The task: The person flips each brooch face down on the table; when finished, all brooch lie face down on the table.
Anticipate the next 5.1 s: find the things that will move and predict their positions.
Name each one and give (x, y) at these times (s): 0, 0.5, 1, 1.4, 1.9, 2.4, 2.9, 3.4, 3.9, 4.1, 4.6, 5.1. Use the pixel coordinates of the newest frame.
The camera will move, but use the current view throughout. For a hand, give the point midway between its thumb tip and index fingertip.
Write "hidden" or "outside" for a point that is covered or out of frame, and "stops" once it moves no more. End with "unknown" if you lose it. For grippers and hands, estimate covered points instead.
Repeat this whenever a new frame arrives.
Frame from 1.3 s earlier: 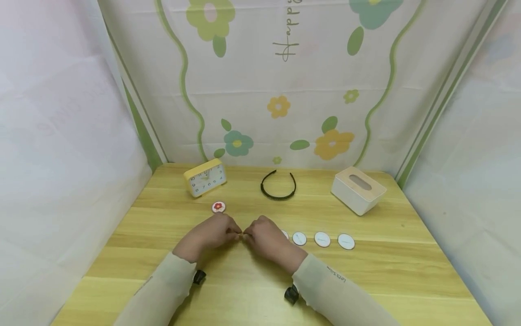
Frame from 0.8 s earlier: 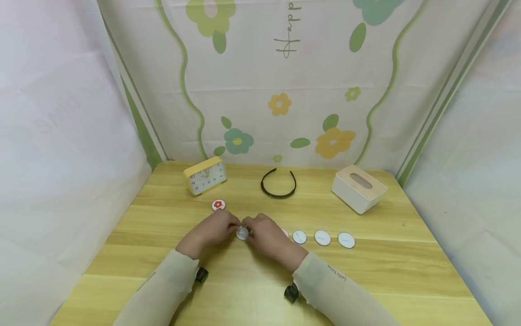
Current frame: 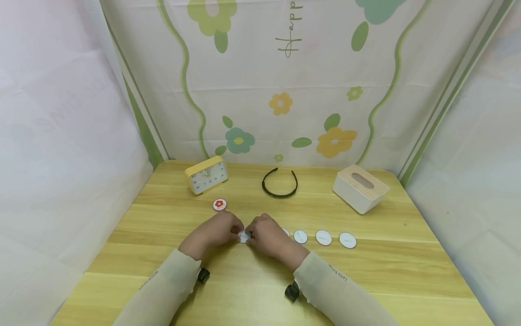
left hand: (241, 239) (223, 232) (220, 234) (220, 234) (221, 236) (219, 234) (219, 228) (219, 235) (221, 237) (220, 232) (218, 204) (216, 210)
right hand: (245, 240) (245, 239) (245, 239) (238, 235) (227, 241) (224, 234) (226, 229) (227, 236) stops

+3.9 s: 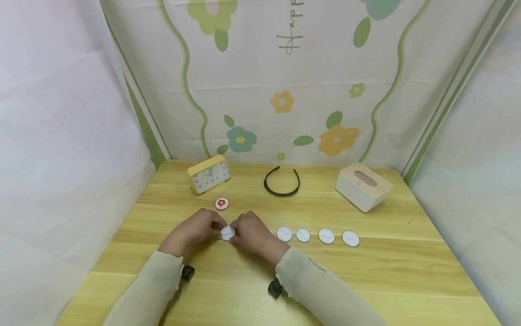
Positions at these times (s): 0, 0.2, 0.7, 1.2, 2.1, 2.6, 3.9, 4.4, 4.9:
round white brooch with red flower: (222, 204) (222, 204) (222, 204) (219, 208) (206, 227) (207, 227) (204, 226) (205, 228) (205, 230)
left hand: (224, 236) (223, 231) (220, 203) (219, 209) (204, 230) (203, 230) (200, 223) (200, 230) (200, 231)
right hand: (229, 238) (229, 238) (230, 238) (231, 237) (228, 235) (210, 233) (205, 227) (207, 234) (207, 232)

